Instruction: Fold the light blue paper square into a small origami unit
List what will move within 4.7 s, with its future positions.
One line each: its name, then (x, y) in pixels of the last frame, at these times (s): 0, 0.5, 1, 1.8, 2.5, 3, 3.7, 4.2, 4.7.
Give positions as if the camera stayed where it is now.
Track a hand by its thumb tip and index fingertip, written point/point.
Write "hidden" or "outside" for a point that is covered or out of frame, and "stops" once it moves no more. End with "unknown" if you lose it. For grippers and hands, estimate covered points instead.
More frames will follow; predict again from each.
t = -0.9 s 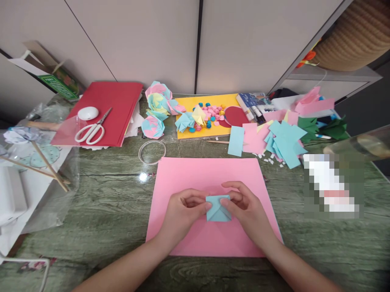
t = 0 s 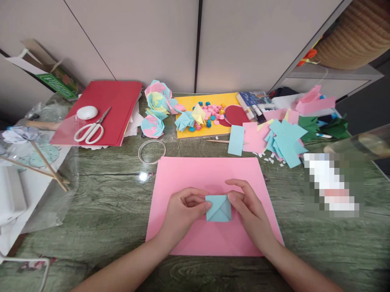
left hand: (211, 204)/(206, 197) (211, 204)/(206, 198) (211, 204)/(205, 198) (208, 201)/(205, 198) (207, 199)/(204, 197) (207, 199)/(206, 192) (206, 198)/(206, 203) (211, 202)/(211, 207) (211, 203)/(210, 207)
right hand: (232, 193)/(226, 185) (216, 207)/(210, 205) (213, 216)/(213, 219) (213, 216)/(207, 211) (214, 217)/(215, 222) (215, 215)/(208, 211) (216, 211)/(217, 208) (218, 207)/(222, 211) (219, 205)/(221, 210)

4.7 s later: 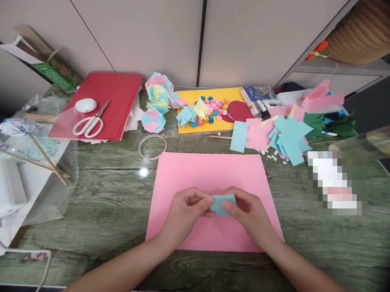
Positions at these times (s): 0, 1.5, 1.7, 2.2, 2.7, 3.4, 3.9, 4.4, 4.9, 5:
light blue folded origami paper: (222, 204) (224, 204) (224, 204) (224, 200) (223, 194) (216, 196) (213, 202) stops
left hand: (213, 199)/(212, 203) (212, 197)/(213, 204) (212, 197)/(214, 205) (212, 191)/(213, 200) (211, 189)/(215, 196) (206, 186)/(208, 194) (203, 192)/(207, 200) stops
right hand: (222, 202)/(223, 206) (229, 195)/(226, 207) (226, 199)/(224, 203) (232, 188)/(222, 195) (224, 193)/(226, 201) (222, 189)/(221, 195) (210, 201)/(217, 207) (215, 196)/(222, 208) (218, 198)/(222, 210) (214, 205)/(217, 209)

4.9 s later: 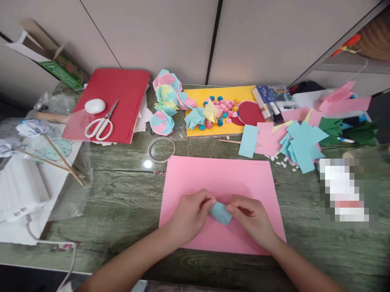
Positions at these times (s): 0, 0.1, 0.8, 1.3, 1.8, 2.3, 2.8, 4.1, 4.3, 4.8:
light blue folded origami paper: (221, 213) (221, 212) (227, 217) (226, 222) (223, 226) (227, 234) (225, 212) (221, 218) (217, 215) (221, 219)
left hand: (212, 201)/(215, 208) (213, 202)/(216, 208) (220, 211)/(221, 212) (220, 212)/(220, 215) (220, 214)/(220, 218) (225, 219)/(224, 223) (217, 209)/(223, 209) (225, 218)/(222, 211) (221, 212)/(217, 210) (222, 212)/(215, 223)
right hand: (226, 207)/(229, 218) (223, 214)/(225, 216) (225, 215)/(230, 223) (226, 219)/(234, 226) (225, 220)/(227, 223) (228, 229)/(229, 231) (232, 208)/(230, 211) (229, 214)/(223, 202) (228, 219)/(221, 216) (224, 219)/(230, 219)

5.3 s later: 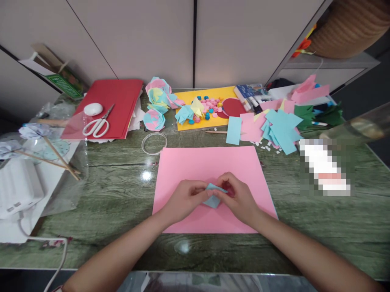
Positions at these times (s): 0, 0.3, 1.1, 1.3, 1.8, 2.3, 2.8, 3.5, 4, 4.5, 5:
left hand: (213, 192)/(216, 199) (214, 193)/(217, 199) (213, 191)/(212, 201) (212, 189)/(206, 202) (208, 183)/(207, 196) (208, 182)/(204, 195) (206, 179)/(206, 191) (208, 183)/(203, 194) (207, 182)/(205, 194) (207, 183)/(203, 196) (209, 186)/(210, 177)
right hand: (214, 190)/(218, 189) (215, 188)/(218, 188) (216, 189)/(218, 190) (215, 189)/(218, 191) (212, 195)/(212, 182) (216, 189)/(212, 182) (221, 184)/(214, 176) (221, 183)/(222, 191) (223, 180)/(226, 191) (218, 187)/(220, 189) (215, 189)/(217, 189)

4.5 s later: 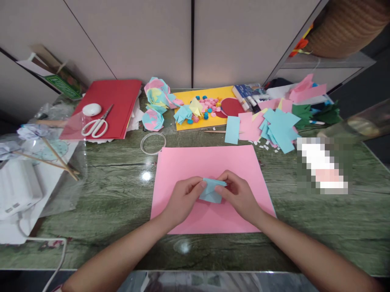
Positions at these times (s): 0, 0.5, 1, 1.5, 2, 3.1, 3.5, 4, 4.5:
light blue folded origami paper: (212, 191) (213, 192) (216, 192) (217, 189) (218, 186) (214, 180) (213, 178) (213, 179) (218, 185)
left hand: (205, 182)/(202, 195) (207, 185)/(208, 176) (208, 185)/(208, 183) (208, 185)/(207, 181) (207, 184)/(206, 181) (202, 180)/(200, 178) (200, 179)/(198, 176) (201, 179)/(199, 177) (207, 187)/(206, 182)
right hand: (216, 186)/(219, 188) (214, 188)/(216, 188) (219, 180)/(223, 190) (214, 190)/(212, 192) (213, 194)/(212, 197) (211, 197)/(207, 193) (211, 196)/(210, 193) (212, 195)/(209, 186) (215, 189)/(217, 193)

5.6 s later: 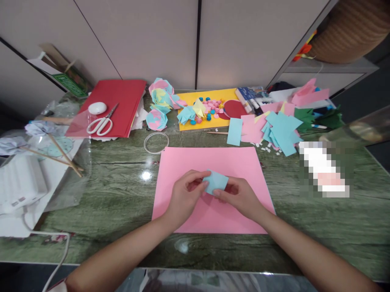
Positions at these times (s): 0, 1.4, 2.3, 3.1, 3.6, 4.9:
light blue folded origami paper: (216, 182) (213, 195) (213, 196) (214, 194) (210, 188) (209, 186)
left hand: (207, 183)/(211, 175) (210, 186)/(211, 180) (210, 185)/(210, 180) (213, 188)/(209, 180) (207, 182)/(202, 173) (204, 179)/(203, 173)
right hand: (214, 192)/(212, 190) (213, 197)/(219, 203) (213, 198)/(220, 203) (212, 197)/(218, 202) (213, 197)/(211, 196) (222, 182)/(221, 182)

